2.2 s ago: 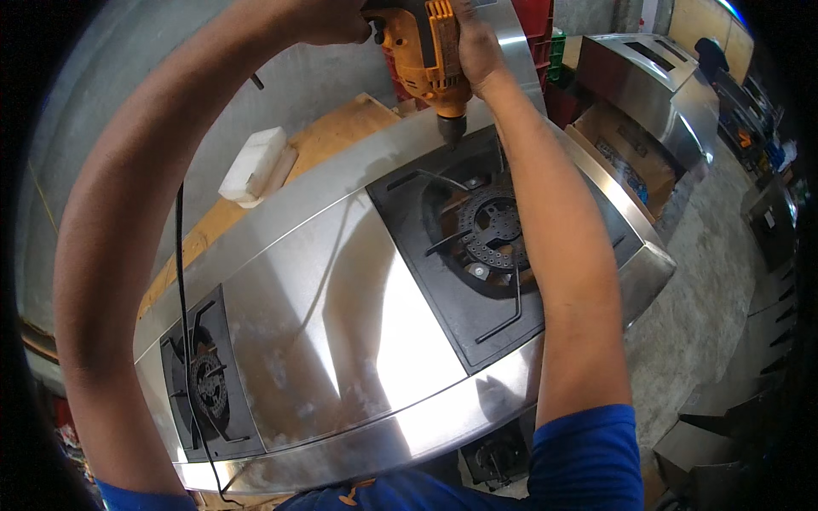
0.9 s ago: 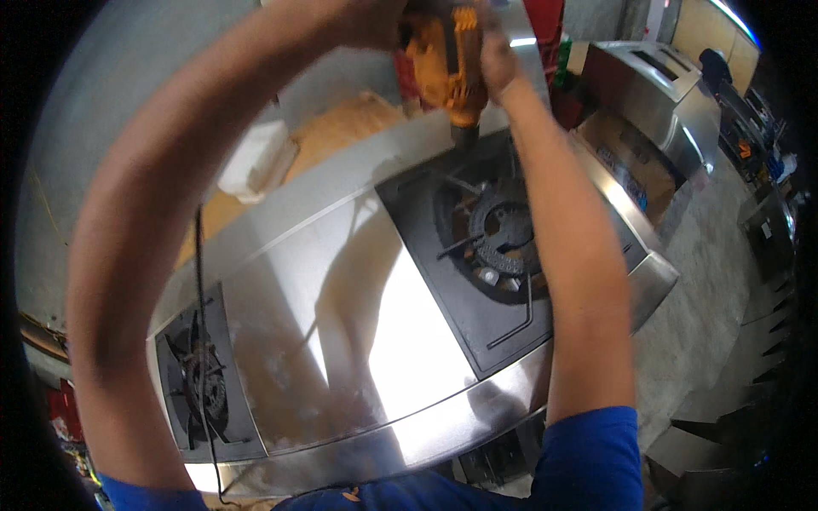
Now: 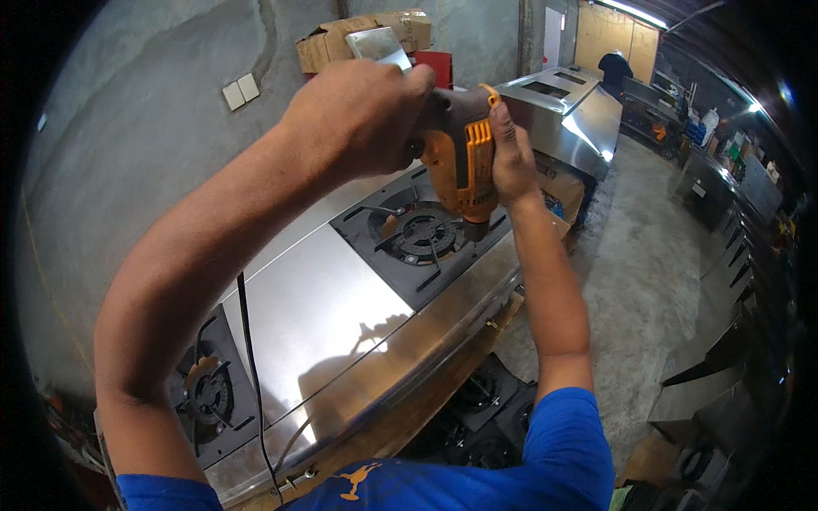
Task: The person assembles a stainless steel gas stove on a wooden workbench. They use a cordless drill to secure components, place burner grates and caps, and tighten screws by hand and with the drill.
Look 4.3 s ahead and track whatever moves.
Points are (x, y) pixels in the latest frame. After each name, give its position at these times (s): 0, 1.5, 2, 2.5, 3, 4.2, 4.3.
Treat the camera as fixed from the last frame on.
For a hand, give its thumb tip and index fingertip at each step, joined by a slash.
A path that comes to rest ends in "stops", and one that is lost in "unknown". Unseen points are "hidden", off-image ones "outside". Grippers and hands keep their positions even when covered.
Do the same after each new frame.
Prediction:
orange corded power drill: (458, 151) (445, 166) (454, 164) (456, 162) (465, 165) (416, 155) (379, 162)
left hand: (402, 134)/(405, 92) (378, 140)/(399, 114) (389, 142)/(417, 105) (394, 152)/(417, 115) (402, 150)/(419, 117) (326, 229)/(296, 169) (280, 267)/(243, 212)
right hand: (503, 105)/(461, 126) (485, 139)/(456, 163) (495, 140)/(467, 165) (501, 146)/(467, 154) (512, 146)/(471, 154) (489, 95)/(466, 92) (448, 96)/(426, 89)

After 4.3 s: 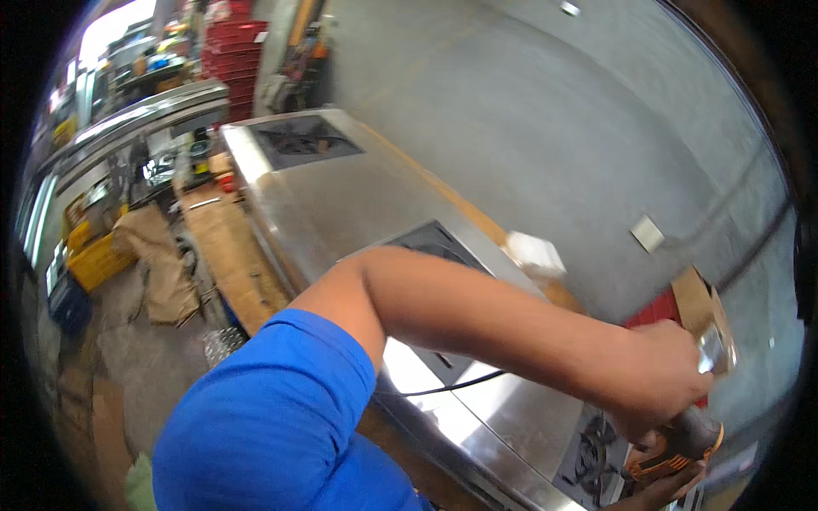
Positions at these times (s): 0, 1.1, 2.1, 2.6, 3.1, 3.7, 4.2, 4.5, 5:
orange corded power drill: (677, 445) (162, 324) (292, 338) hidden hidden hidden hidden hidden hidden
left hand: (639, 420)/(667, 390) (165, 334)/(164, 338) (286, 343)/(289, 349) (240, 347)/(234, 348) (201, 369)/(197, 366) (196, 235)/(196, 234) (197, 157)/(202, 151) (223, 152)/(226, 147) (195, 168)/(199, 166)
right hand: (704, 458)/(700, 435) (285, 168)/(297, 155) (300, 146)/(318, 143) (270, 175)/(284, 163) (262, 174)/(275, 163) (263, 178)/(275, 168) (277, 184)/(286, 174) stops

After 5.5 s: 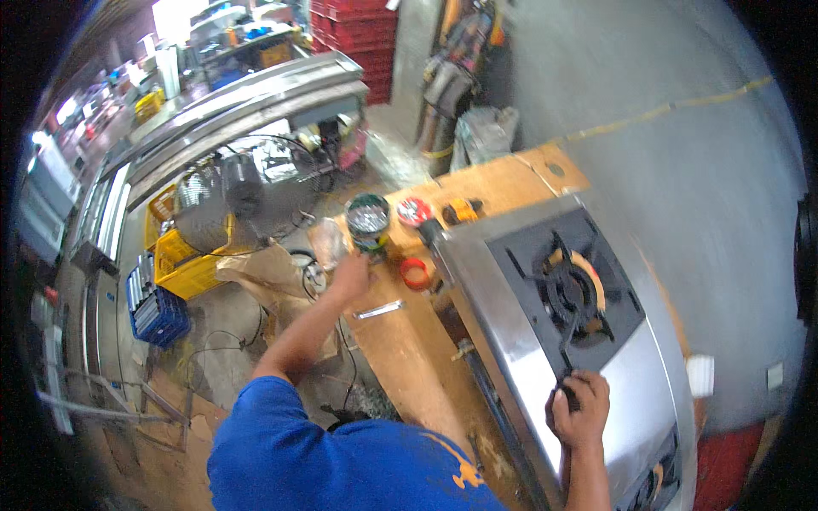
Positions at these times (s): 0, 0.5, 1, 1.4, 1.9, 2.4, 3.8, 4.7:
bunch of long silver bolts: hidden hidden hidden hidden hidden hidden (518, 338) (614, 368)
left hand: (377, 270)/(367, 258) (394, 253)/(376, 237) (401, 248)/(379, 236) (386, 249)/(377, 245) (390, 247)/(380, 239) (383, 252)/(381, 248) (501, 349)/(502, 337) (608, 368)/(611, 361)
right hand: (559, 397)/(569, 386) (560, 392)/(568, 380) (560, 391)/(566, 380) (560, 390)/(566, 379) (561, 388)/(569, 378) (561, 388)/(567, 378) (569, 379)/(574, 365) (623, 370)/(620, 368)

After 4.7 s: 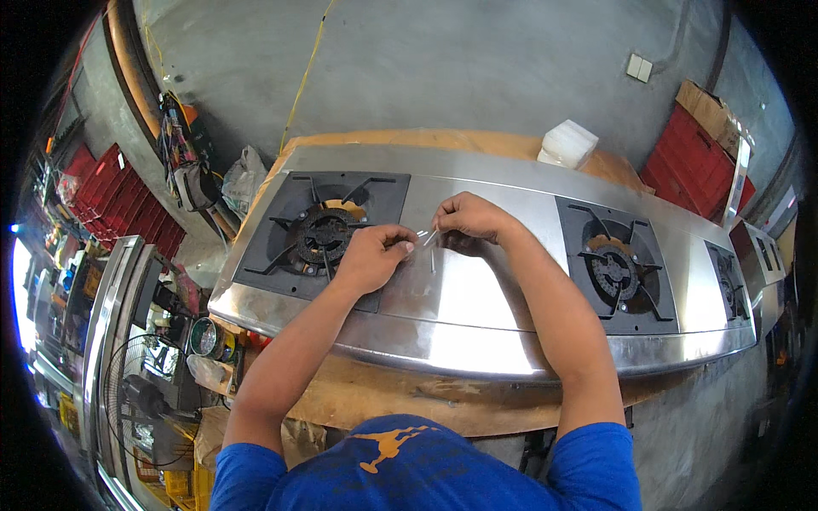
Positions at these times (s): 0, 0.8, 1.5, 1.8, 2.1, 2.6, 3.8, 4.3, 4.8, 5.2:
bunch of long silver bolts: (426, 238) (421, 257) stops
left hand: (409, 247)/(410, 238) (415, 255)/(416, 239) (256, 357)/(248, 352) (255, 365)/(234, 355) (250, 355)/(233, 350) (239, 348)/(237, 350) (232, 284)/(227, 280) (228, 298)/(227, 297) stops
right hand: (437, 229)/(436, 231) (457, 233)/(457, 225) (467, 203)/(474, 202) (471, 197)/(480, 197) (471, 197)/(480, 200) (469, 199)/(477, 201) (467, 202)/(476, 201) (480, 190)/(485, 194) (486, 193)/(491, 197) (489, 192)/(494, 197)

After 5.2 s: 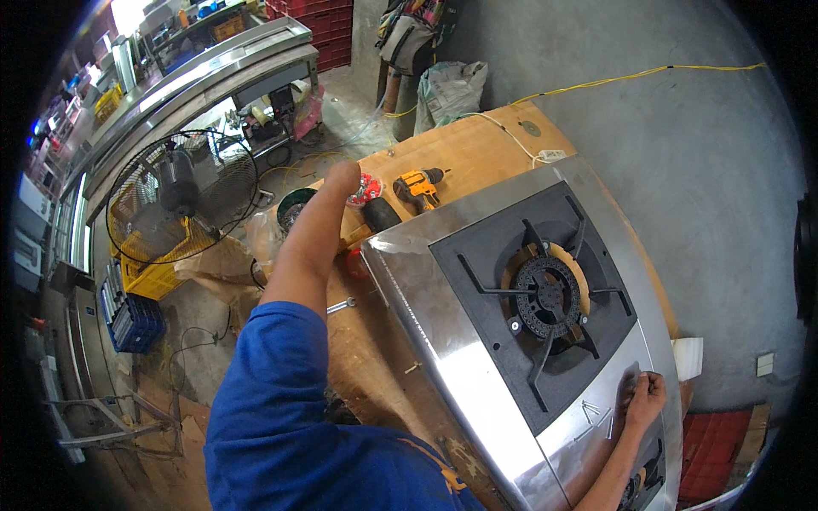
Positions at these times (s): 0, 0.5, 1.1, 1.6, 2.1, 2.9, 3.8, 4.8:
left hand: (351, 182)/(351, 180) (352, 176)/(348, 174) (612, 397)/(615, 388) (614, 375)/(614, 368) (619, 375)/(624, 364) (611, 368)/(622, 342) (620, 377)/(627, 344) (334, 389)/(332, 373)
right hand: (643, 374)/(641, 378) (641, 373)/(639, 375) (653, 363)/(647, 364) (649, 357)/(642, 358) (648, 358)/(642, 357) (646, 359)/(640, 360) (645, 358)/(639, 358) (543, 405)/(548, 388)

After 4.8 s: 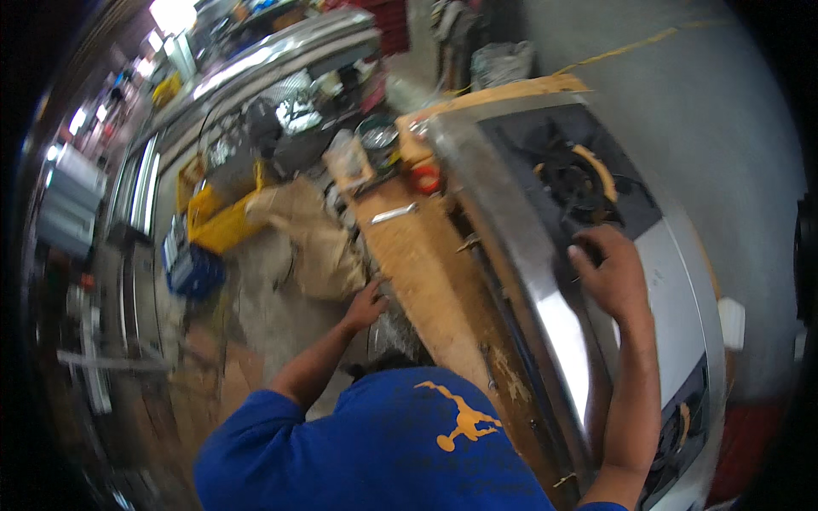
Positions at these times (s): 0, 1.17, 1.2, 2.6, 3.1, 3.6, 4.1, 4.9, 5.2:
pair of thin copper tubes: hidden hidden hidden (400, 306) (400, 305) (393, 300) (386, 312) (499, 271) (485, 286)
left hand: (388, 295)/(388, 281) (353, 361)/(348, 356) (353, 363)/(349, 359) (379, 297)/(379, 298) (379, 300)/(377, 302) (379, 302)/(377, 302) (388, 314)/(388, 311) (482, 269)/(484, 264) (473, 279)/(474, 272)
right hand: (578, 257)/(581, 244) (508, 314)/(510, 299) (509, 313)/(510, 299) (531, 179)/(548, 177) (541, 169)/(560, 167) (554, 164)/(572, 162) (574, 166)/(591, 166) (591, 166)/(604, 167) (602, 167)/(612, 168)

